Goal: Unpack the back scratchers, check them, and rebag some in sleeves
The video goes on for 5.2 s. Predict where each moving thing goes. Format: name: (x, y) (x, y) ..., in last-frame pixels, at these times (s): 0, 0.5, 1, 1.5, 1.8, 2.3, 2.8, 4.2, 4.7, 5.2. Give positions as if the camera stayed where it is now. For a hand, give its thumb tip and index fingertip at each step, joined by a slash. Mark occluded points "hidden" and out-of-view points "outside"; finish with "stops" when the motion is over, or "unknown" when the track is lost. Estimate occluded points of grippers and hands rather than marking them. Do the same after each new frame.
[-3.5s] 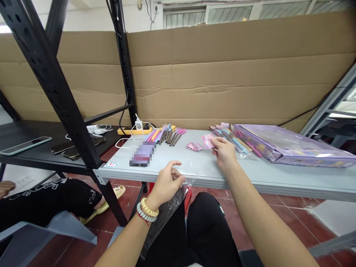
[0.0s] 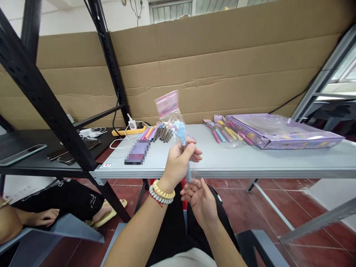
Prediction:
metal back scratcher with blue claw: (183, 142) (198, 158) (190, 175) (220, 164) (247, 155) (234, 157) (204, 163) (203, 167) (157, 118) (156, 126)
light blue handle grip: (188, 172) (191, 185) (190, 191) (215, 186) (227, 184) (212, 178) (190, 184) (152, 174) (140, 129) (147, 131)
clear plastic sleeve: (178, 135) (188, 148) (183, 149) (145, 113) (201, 134) (209, 143) stops
pink label card: (167, 104) (186, 116) (154, 97) (113, 74) (198, 112) (203, 129) stops
left hand: (195, 143)/(193, 143) (205, 151)/(199, 143) (198, 154)/(195, 150) (146, 95)/(154, 99) (205, 125)/(202, 125) (209, 163)/(210, 162) (198, 181)/(202, 181) (176, 183)/(175, 177) (150, 131)/(151, 134) (152, 130)/(150, 129)
right hand: (199, 177)/(191, 180) (194, 185)/(187, 186) (192, 186)/(187, 185) (214, 187)/(206, 186) (227, 183)/(228, 170) (215, 170)/(210, 168) (196, 167)/(196, 167) (254, 151)/(236, 172) (164, 116)/(164, 122) (158, 127)/(160, 131)

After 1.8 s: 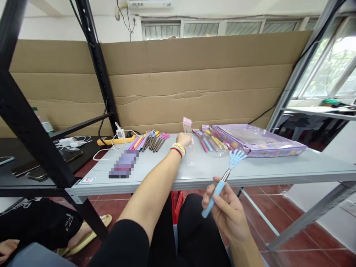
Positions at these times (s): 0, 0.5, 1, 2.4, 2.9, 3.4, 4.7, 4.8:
metal back scratcher with blue claw: (230, 168) (218, 170) (191, 178) (190, 182) (146, 130) (146, 137) (145, 144) (145, 144)
light blue handle grip: (213, 199) (199, 193) (178, 200) (139, 192) (128, 141) (137, 141) (139, 146) (139, 146)
clear plastic sleeve: (190, 144) (198, 153) (198, 153) (198, 153) (198, 153) (198, 153) (221, 208) (218, 214)
pink label card: (187, 122) (192, 139) (192, 139) (192, 139) (192, 139) (192, 139) (186, 149) (185, 155)
left hand: (193, 135)/(191, 135) (198, 174)/(199, 173) (187, 194)/(192, 194) (164, 199)/(163, 191) (139, 142)/(140, 145) (142, 139)/(139, 139) (184, 149)/(179, 146) (188, 155)/(181, 151)
right hand: (216, 195)/(215, 181) (204, 181)/(199, 179) (184, 179)/(185, 179) (237, 163)/(222, 184) (154, 127)/(153, 132) (148, 136)/(150, 141) (209, 198)/(224, 204) (208, 200)/(216, 202)

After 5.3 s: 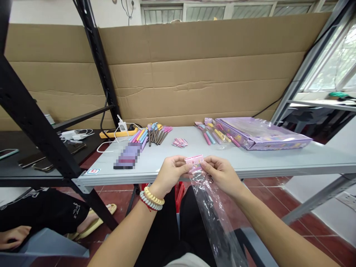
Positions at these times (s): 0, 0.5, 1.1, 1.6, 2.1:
clear plastic sleeve: (212, 211) (200, 213) (198, 202) (187, 201) (183, 209)
pink label card: (195, 162) (192, 165) (192, 175) (196, 173) (180, 139)
left hand: (199, 165)/(192, 164) (187, 163)/(189, 160) (185, 162)/(186, 162) (193, 181)/(190, 166) (176, 175)/(171, 162)
right hand: (198, 161)/(199, 168) (196, 172)/(197, 158) (199, 182)/(191, 169) (202, 166)/(205, 171) (182, 133)/(184, 136)

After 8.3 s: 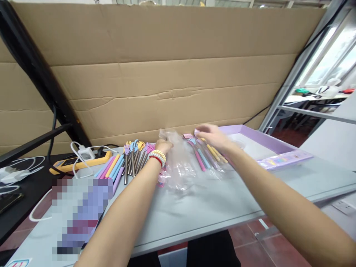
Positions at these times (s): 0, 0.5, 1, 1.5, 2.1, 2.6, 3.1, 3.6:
bunch of empty clear sleeves: (178, 163) (181, 168) (179, 166) (179, 167) (180, 167) (182, 169) (184, 170) (184, 174)
clear plastic sleeve: hidden (226, 129) (258, 147) (248, 136) (188, 141) hidden hidden hidden
left hand: (173, 145)/(169, 146) (180, 127)/(179, 134) (175, 144)/(174, 147) (176, 145)/(167, 139) (181, 143)/(180, 146) (194, 157)/(193, 153) (196, 164)/(190, 159) (202, 164)/(198, 155)
right hand: (194, 137)/(194, 130) (219, 144)/(212, 133) (234, 139)/(238, 139) (236, 125)/(245, 130) (193, 136)/(197, 141) (195, 148)/(207, 144) (238, 147)/(244, 146) (239, 145)/(243, 146)

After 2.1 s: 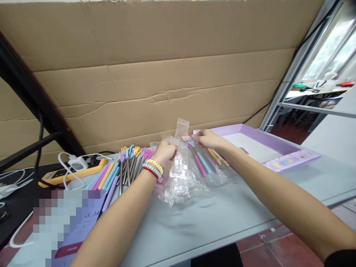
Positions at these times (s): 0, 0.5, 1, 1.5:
bunch of empty clear sleeves: (178, 174) (181, 175) (183, 176) (183, 181)
left hand: (179, 147)/(178, 151) (193, 162)/(192, 158) (196, 169)/(189, 164) (202, 169)/(198, 158)
right hand: (192, 140)/(196, 144) (194, 151)/(206, 146) (240, 149)/(245, 148) (240, 146)/(244, 147)

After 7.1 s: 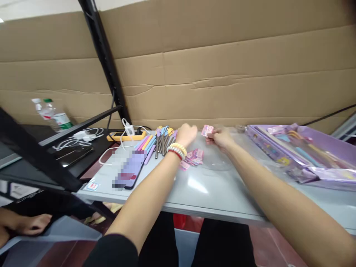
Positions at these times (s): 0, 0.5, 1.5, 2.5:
metal back scratcher with blue claw: (163, 141) (163, 141) (164, 138) (189, 135)
pink label card: (208, 131) (214, 138) (198, 151) hidden
right hand: (207, 137)/(209, 136) (215, 142)/(214, 141) (197, 150)/(196, 152) (189, 152)/(191, 148)

